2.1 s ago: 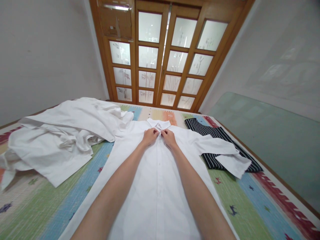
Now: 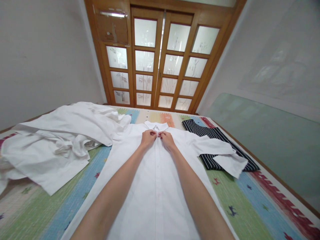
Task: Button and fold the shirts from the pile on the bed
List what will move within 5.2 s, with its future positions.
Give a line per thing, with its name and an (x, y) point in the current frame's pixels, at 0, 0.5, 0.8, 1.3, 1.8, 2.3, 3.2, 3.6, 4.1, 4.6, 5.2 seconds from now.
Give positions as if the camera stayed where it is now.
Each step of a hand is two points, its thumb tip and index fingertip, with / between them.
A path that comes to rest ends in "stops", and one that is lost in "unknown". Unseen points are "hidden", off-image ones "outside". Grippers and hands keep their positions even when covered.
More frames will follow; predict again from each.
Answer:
left hand: (156, 135)/(158, 135) (156, 135)/(156, 138) (155, 136)/(155, 138) (153, 135)/(153, 136) (154, 136)/(156, 135) (156, 137)/(157, 135) (156, 137)/(157, 136) (152, 136)/(153, 136) (152, 136)/(153, 131) (153, 138)/(157, 136) (146, 141)/(143, 135)
right hand: (161, 135)/(157, 135) (161, 135)/(156, 135) (158, 135)/(157, 136) (159, 135)/(157, 136) (159, 136)/(156, 134) (157, 133)/(154, 129) (154, 132)/(152, 129) (159, 129)/(164, 125) (162, 135)/(167, 130) (159, 144)/(161, 135) (163, 140)/(162, 135)

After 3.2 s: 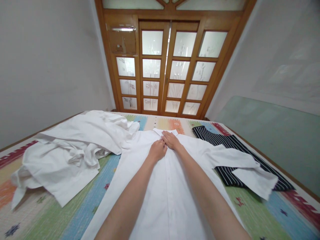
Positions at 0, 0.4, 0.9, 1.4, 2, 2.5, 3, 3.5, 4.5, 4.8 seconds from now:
white button-up shirt: (167, 180) (166, 181) (166, 184) (166, 186) (166, 189) (167, 192) (166, 190) stops
left hand: (165, 146)/(166, 144) (162, 144)/(162, 144) (162, 144)/(162, 138) (163, 147)/(167, 144) (155, 149)/(152, 142) (146, 149)/(140, 143) (156, 150)/(157, 151) (166, 157)/(167, 158) (164, 157)/(164, 154) (167, 157)/(163, 153)
right hand: (163, 139)/(161, 137) (169, 136)/(174, 132) (171, 143)/(176, 137) (169, 153)/(170, 142) (174, 149)/(172, 143) (172, 149)/(171, 150) (166, 155)/(166, 157) (170, 156)/(169, 159) stops

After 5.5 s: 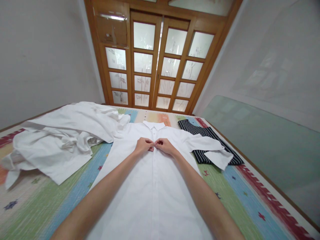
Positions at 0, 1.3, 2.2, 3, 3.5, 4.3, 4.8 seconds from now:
white button-up shirt: (154, 171) (153, 171) (154, 172) (154, 171) (154, 172) (152, 177) (154, 179)
left hand: (156, 144)/(155, 145) (153, 146)/(153, 148) (152, 145)/(154, 147) (152, 144)/(152, 146) (149, 144)/(151, 141) (145, 193)/(152, 174) (146, 163)/(152, 164)
right hand: (156, 146)/(154, 146) (155, 145)/(155, 147) (155, 145)/(156, 147) (156, 145)/(156, 146) (155, 147)/(152, 146) (163, 225)/(150, 197) (154, 166)/(157, 168)

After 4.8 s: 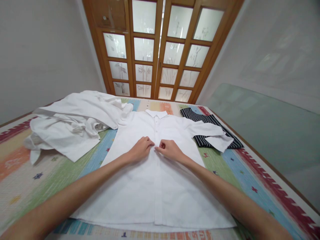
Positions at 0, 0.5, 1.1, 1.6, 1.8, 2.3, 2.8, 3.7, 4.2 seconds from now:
left hand: (149, 146)/(155, 147) (153, 146)/(157, 146) (154, 146)/(156, 148) (154, 146)/(156, 146) (155, 146)/(156, 146) (160, 145)/(156, 147) (157, 146)/(156, 148) (152, 143)/(152, 142) (150, 147)/(152, 139)
right hand: (156, 148)/(159, 150) (160, 146)/(159, 148) (160, 147)/(159, 148) (159, 145)/(158, 148) (159, 145)/(158, 147) (161, 144)/(158, 146) (159, 145)/(158, 147) (161, 144)/(159, 145) (154, 162)/(155, 146)

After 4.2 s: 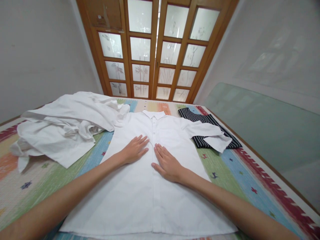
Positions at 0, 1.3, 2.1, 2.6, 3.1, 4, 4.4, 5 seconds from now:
left hand: (148, 150)/(150, 141) (150, 155)/(152, 146) (141, 159)/(145, 147) (120, 196)/(132, 162) (140, 214)/(140, 211) (154, 170)/(155, 171) (156, 170)/(154, 167) (160, 168)/(155, 169)
right hand: (152, 165)/(152, 149) outside/(134, 239) outside (154, 168)/(154, 163) (154, 168)/(153, 167) (159, 168)/(158, 162) stops

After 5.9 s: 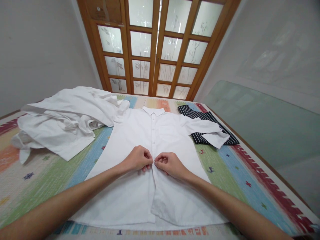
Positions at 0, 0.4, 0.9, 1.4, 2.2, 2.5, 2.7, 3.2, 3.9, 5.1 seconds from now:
left hand: (151, 162)/(152, 164) (150, 162)/(152, 164) (150, 162)/(151, 164) (151, 172)/(152, 167) (143, 166)/(148, 149) (140, 177)/(148, 156) (132, 174)/(141, 158) unknown
right hand: (156, 164)/(155, 165) (156, 164)/(155, 165) (157, 163)/(156, 165) (154, 163)/(156, 165) outside/(145, 237) (143, 192)/(137, 183) (141, 194)/(134, 168) (136, 226)/(121, 206) (136, 223)/(122, 205) (144, 128)/(144, 123)

